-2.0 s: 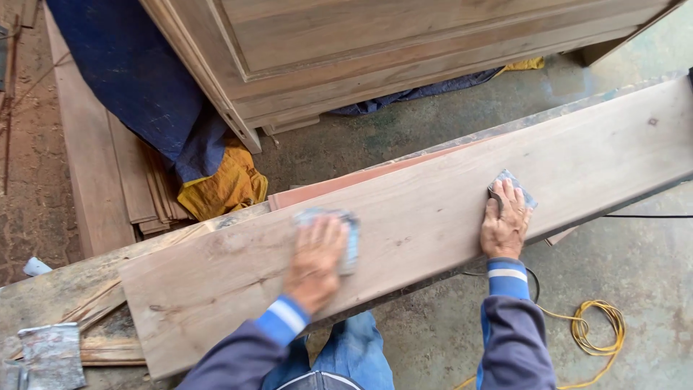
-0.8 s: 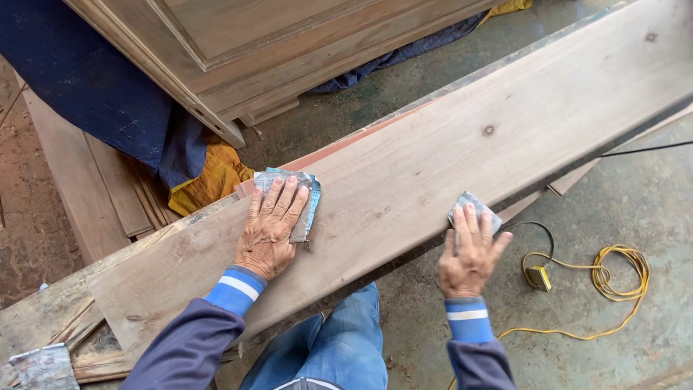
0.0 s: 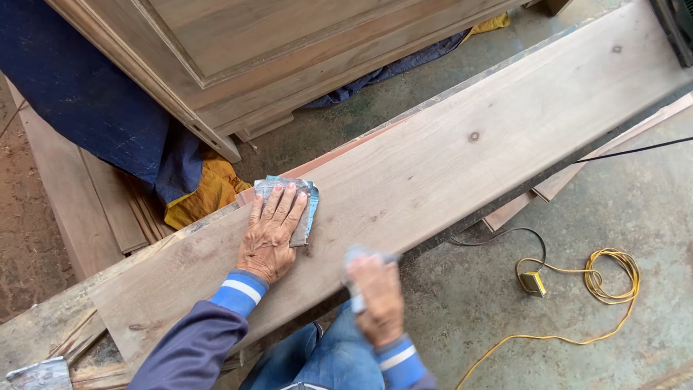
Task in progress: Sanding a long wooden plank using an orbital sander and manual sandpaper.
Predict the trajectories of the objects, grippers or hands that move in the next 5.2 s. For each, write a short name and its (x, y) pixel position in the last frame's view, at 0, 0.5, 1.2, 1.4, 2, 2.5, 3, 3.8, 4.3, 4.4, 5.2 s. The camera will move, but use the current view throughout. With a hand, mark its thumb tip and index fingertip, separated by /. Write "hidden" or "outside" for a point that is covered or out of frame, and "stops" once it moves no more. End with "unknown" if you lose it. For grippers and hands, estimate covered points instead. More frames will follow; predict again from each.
worn blue and grey sandpaper pad: (289, 206) (289, 208) (290, 207) (291, 207) (293, 209) (284, 212) (294, 212) (265, 265) (152, 349) (154, 350) (182, 377)
small folded grey sandpaper: (368, 269) (370, 271) (480, 165) (368, 254) (381, 236) (365, 264) (406, 241) (420, 181) (415, 192) (407, 194) (405, 226)
left hand: (304, 234)/(303, 195) (302, 232)/(304, 195) (297, 232)/(303, 198) (300, 234)/(301, 198) (296, 234)/(302, 198) (293, 235)/(299, 198) (301, 237)/(309, 202) (300, 266)/(267, 245) (182, 330)/(137, 333) (184, 333)/(141, 335) (212, 350)/(167, 366)
right hand: (363, 279)/(355, 261) (376, 272)/(364, 255) (459, 181)/(464, 158) (393, 255)/(370, 229) (396, 244)/(374, 225) (376, 272)/(358, 253) (415, 258)/(400, 232) (441, 206)/(404, 191) (429, 212)/(401, 213) (423, 215)/(399, 217) (424, 233)/(405, 250)

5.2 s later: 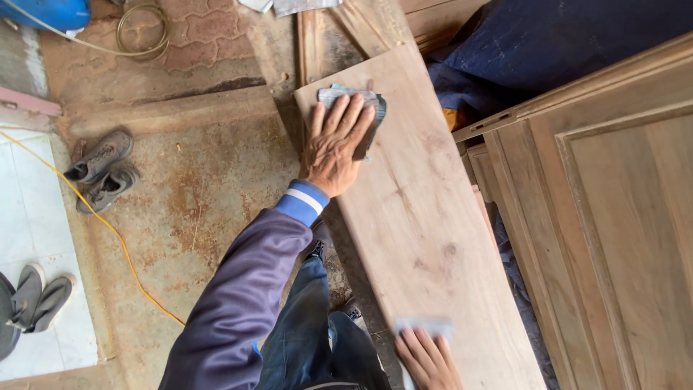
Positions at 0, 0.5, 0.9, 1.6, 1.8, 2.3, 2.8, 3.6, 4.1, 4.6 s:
worn blue and grey sandpaper pad: (354, 116) (358, 92) (362, 92) (364, 91) (363, 90) (359, 102) (421, 248) (386, 92) (390, 87) (393, 86)
small folded grey sandpaper: (422, 338) (409, 310) (358, 169) (398, 185) (433, 265) (417, 215) (503, 358) (402, 190) (401, 184) (445, 171)
left hand: (366, 143)/(371, 107) (364, 129)/(375, 90) (365, 130)/(377, 87) (370, 135)/(379, 82) (369, 128)/(378, 83) (374, 148)/(377, 96) (406, 269)/(432, 248) (388, 123)/(396, 83) (387, 114)/(402, 76) (396, 120)/(404, 77)
right hand: (410, 355)/(399, 333) (395, 326)/(383, 300) (345, 208)/(334, 165) (385, 219)/(379, 183) (405, 284)/(407, 253) (396, 243)/(400, 208) (470, 364)/(485, 342) (384, 221)/(382, 183) (380, 213)/(382, 175) (420, 196)/(432, 159)

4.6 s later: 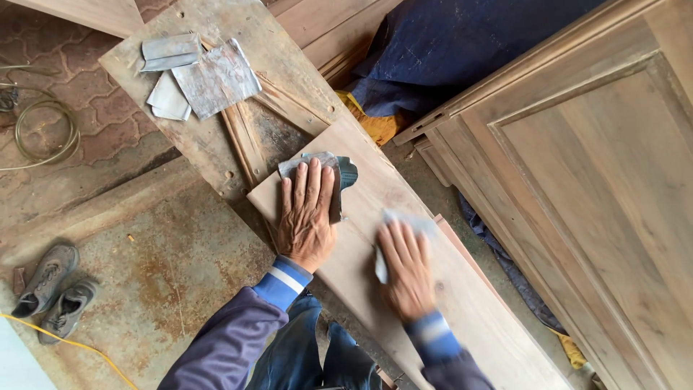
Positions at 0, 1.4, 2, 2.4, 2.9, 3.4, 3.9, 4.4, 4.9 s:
worn blue and grey sandpaper pad: (319, 179) hidden (192, 262) (93, 160) (311, 113) (397, 247) (393, 242) (403, 247) (409, 251)
small folded grey sandpaper: (403, 234) hidden (334, 200) (453, 288) (349, 274) (319, 265) outside outside (318, 252)
right hand: (389, 266)/(386, 229) (458, 344)/(478, 339) (307, 227)/(322, 190) (417, 272)/(444, 270) (332, 247)/(359, 263) (305, 237)/(332, 263) outside (422, 383)/outside (296, 224)/(326, 246)

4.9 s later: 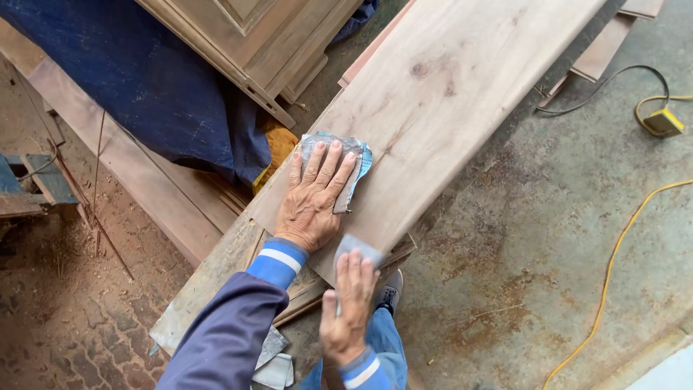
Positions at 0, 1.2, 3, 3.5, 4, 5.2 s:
worn blue and grey sandpaper pad: (338, 166) (346, 182) hidden hidden (464, 31) outside
small folded grey sandpaper: (357, 258) (439, 182) outside outside outside outside
left hand: (343, 193)/(351, 155) (347, 206)/(358, 170) unknown
right hand: (333, 286)/(350, 251) (415, 204)/(431, 177) outside outside outside outside

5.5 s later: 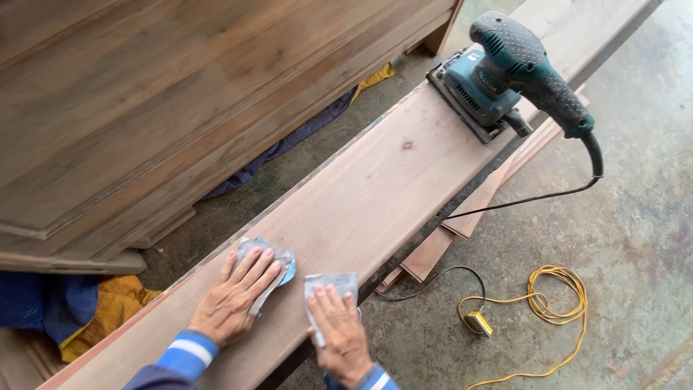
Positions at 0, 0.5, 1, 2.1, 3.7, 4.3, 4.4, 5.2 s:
worn blue and grey sandpaper pad: (266, 270) outside outside outside outside (270, 292) (285, 268) (390, 270)
small folded grey sandpaper: (331, 299) (264, 357) (281, 345) outside outside (232, 302) (243, 280) hidden
teal orbital sander: (496, 76) hidden hidden hidden (498, 76) (451, 156) (445, 173) (351, 267)
left hand: (255, 297)/(279, 261) outside outside outside (252, 382)/(267, 351) (241, 289)/(268, 276) (248, 272)/(273, 255) (373, 285)/(356, 274)
right hand: (315, 318)/(317, 291) (243, 383)/(242, 357) (257, 379)/(260, 346) outside (523, 96)/(533, 97) (506, 173)/(512, 159) (501, 188)/(502, 170) (443, 234)/(437, 215)

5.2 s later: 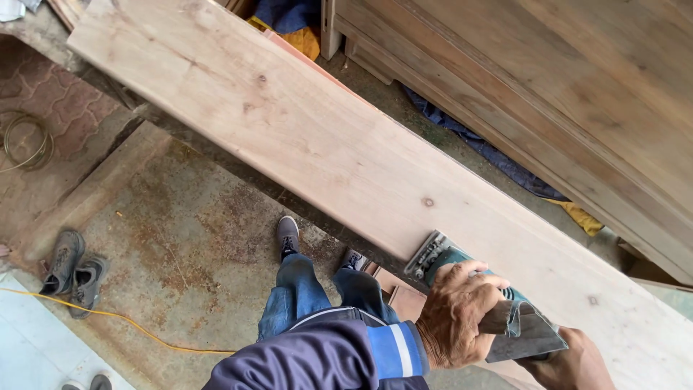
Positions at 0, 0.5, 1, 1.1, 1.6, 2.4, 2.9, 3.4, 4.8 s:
worn blue and grey sandpaper pad: (524, 334) (430, 266) (306, 172) (284, 154) (287, 121) (477, 284) (343, 225) (128, 70) (381, 191)
teal orbital sander: (460, 276) (390, 230) (310, 184) (293, 170) (292, 149) (439, 244) (341, 205) (163, 90) (368, 175)
left hand: (496, 318)/(497, 299) (408, 243)/(405, 230) (281, 145)/(282, 142) (257, 126)/(259, 123) (264, 99)/(257, 98) (463, 273)/(467, 251) (329, 212)/(335, 185) (110, 53)/(117, 40) (366, 190)/(374, 158)
right hand: (510, 350)/(526, 340) (435, 295)/(456, 289) (331, 223)/(349, 210) (307, 206)/(324, 191) (307, 182)/(323, 164) (479, 316)/(497, 317) (387, 271)/(409, 263) (207, 144)/(226, 128) (383, 238)/(400, 233)

